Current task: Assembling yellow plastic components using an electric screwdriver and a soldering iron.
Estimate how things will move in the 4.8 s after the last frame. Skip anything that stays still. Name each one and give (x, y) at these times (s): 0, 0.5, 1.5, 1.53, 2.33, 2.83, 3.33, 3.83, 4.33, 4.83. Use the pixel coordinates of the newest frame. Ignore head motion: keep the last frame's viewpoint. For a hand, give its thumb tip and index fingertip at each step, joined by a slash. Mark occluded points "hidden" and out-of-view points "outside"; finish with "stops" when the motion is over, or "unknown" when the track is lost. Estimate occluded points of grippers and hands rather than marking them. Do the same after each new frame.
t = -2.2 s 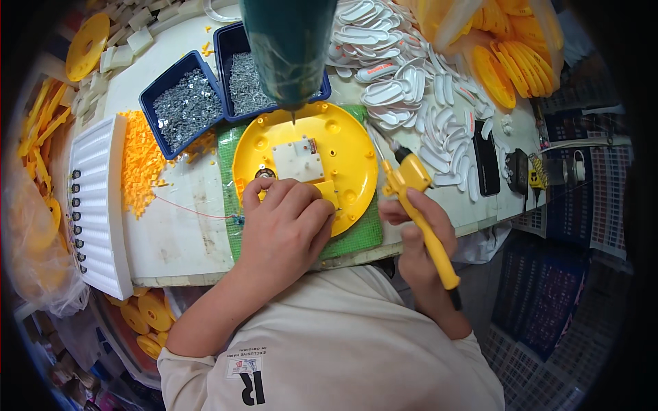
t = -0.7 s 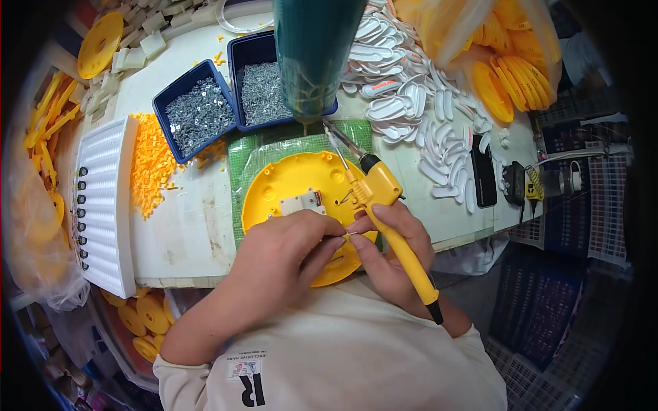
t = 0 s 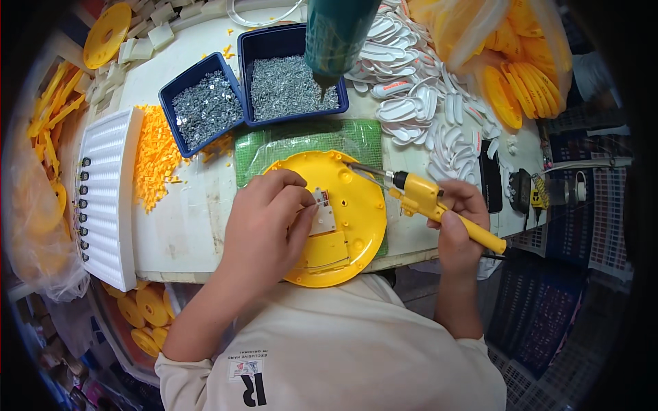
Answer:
yellow soldering iron: (432, 203) (416, 220) (418, 219) (418, 218) (412, 217) (416, 217) (418, 218) (419, 218) (414, 218) (412, 218)
right hand: (446, 214)/(438, 180) (432, 230)/(418, 208) (434, 227)/(421, 205) (434, 227)/(421, 205) (429, 226)/(419, 204) (431, 226)/(420, 205) (434, 228)/(423, 205) (433, 227)/(422, 205) (427, 228)/(416, 206) (426, 229)/(414, 206)

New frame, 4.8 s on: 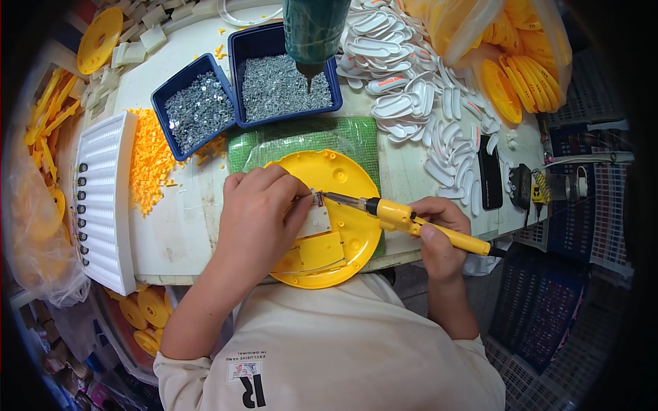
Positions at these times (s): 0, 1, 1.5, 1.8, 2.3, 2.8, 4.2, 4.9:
yellow soldering iron: (407, 219) (413, 221) (444, 215) (554, 239) (552, 218) stops
round yellow base with white motor box: (314, 219) (314, 219) (314, 219) (314, 219) (314, 219) (314, 219) (283, 226) (282, 221)
small speaker with wired circuit board: hidden hidden hidden hidden hidden (271, 217) (291, 223) (280, 232)
left hand: (303, 202)/(299, 198) (302, 202)/(297, 200) (294, 210)/(293, 180) (287, 238)/(290, 188) (275, 225)/(280, 181) (231, 273)/(221, 246) (262, 238)/(260, 230) (263, 255)/(258, 236)
right hand: (423, 228)/(411, 205) (430, 230)/(417, 204) (453, 226)/(444, 201) (548, 248)/(551, 236) (549, 222)/(548, 217) (414, 204)/(416, 192) (277, 246)/(259, 232) (277, 252)/(257, 222)

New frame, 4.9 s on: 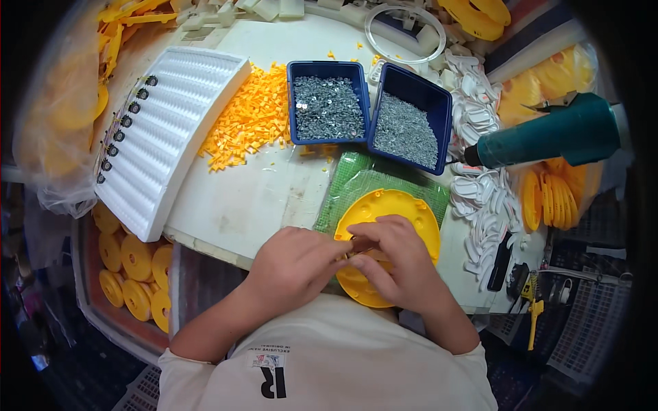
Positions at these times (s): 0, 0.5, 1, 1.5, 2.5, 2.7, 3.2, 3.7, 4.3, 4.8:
round yellow base with white motor box: (388, 245) (383, 244) (391, 244) (403, 244) (409, 248) stops
small curved white plastic piece: hidden hidden hidden hidden (412, 194) (406, 190) (426, 182) (388, 189) hidden hidden
round yellow cover with center hole: (531, 200) (531, 200) (531, 200) (531, 200) (531, 200) (531, 200) (531, 200) (531, 200) (531, 200) (542, 191)
left hand: (337, 264)/(349, 248) (324, 239)/(327, 219) (333, 241)/(358, 223) (323, 243)/(353, 231) (350, 268)/(356, 221) (352, 268)/(357, 222) (352, 268)/(358, 223) (351, 268)/(357, 223) (336, 248)/(347, 207) (337, 244)/(338, 202)
right hand: (354, 267)/(353, 236) (347, 253)/(350, 232) (395, 258)/(401, 224) (383, 266)/(392, 230) (418, 200)/(419, 190) (412, 197)/(411, 188) (427, 193)/(426, 184) (401, 198)/(400, 190) (500, 189)/(505, 182) (540, 210)/(544, 209)

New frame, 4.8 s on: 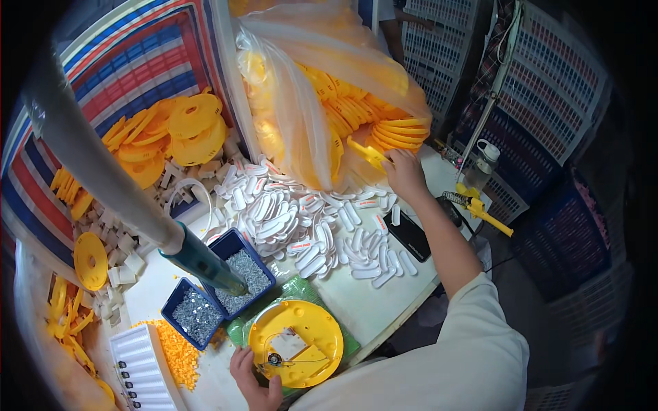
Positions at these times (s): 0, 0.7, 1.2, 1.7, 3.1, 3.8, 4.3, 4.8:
round yellow base with white motor box: (295, 343) (297, 330) stops
round yellow cover with center hole: (369, 155) (303, 327) (253, 382) (258, 366) (253, 364) (271, 366) (227, 362) (241, 359)
translucent white plastic ring: (189, 209) (189, 209) (194, 210) (239, 166) (267, 354) (277, 366) (228, 365) (241, 360)
left hand: (275, 372)/(250, 354) (321, 391)/(283, 350) outside/(224, 390) (224, 401)/(225, 375) (205, 407)/(216, 367) (236, 402)/(229, 367) (187, 385)/(187, 366) (203, 391)/(196, 373)
right hand: (385, 165)/(387, 159) (339, 399)/(320, 385) (219, 211)/(209, 209) (292, 201)/(282, 200) (284, 309)/(272, 296) (286, 317)/(277, 305) (284, 372)/(279, 354) (278, 342)/(273, 329)

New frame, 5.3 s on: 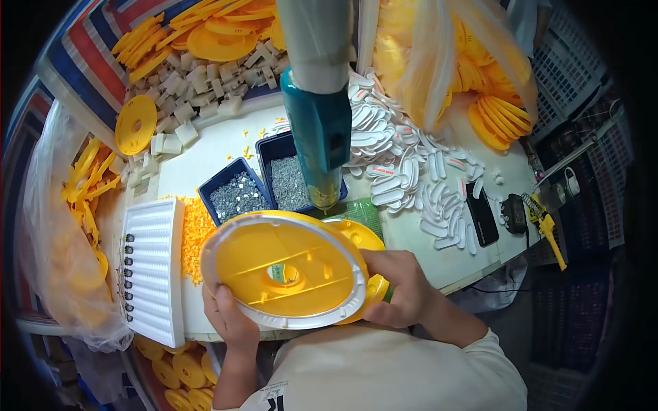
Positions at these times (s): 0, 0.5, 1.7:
round yellow base with white motor box: (365, 252) (365, 252) (316, 289)
round yellow cover with center hole: (284, 271) (289, 276) (348, 269)
translucent white plastic ring: (284, 270) (289, 274) (339, 273)
left hand: (220, 288)/(223, 262) (220, 289)/(225, 262) (295, 285)/(288, 265)
right hand: (354, 302)/(347, 263) (357, 279)/(352, 267) (360, 284)/(354, 259)

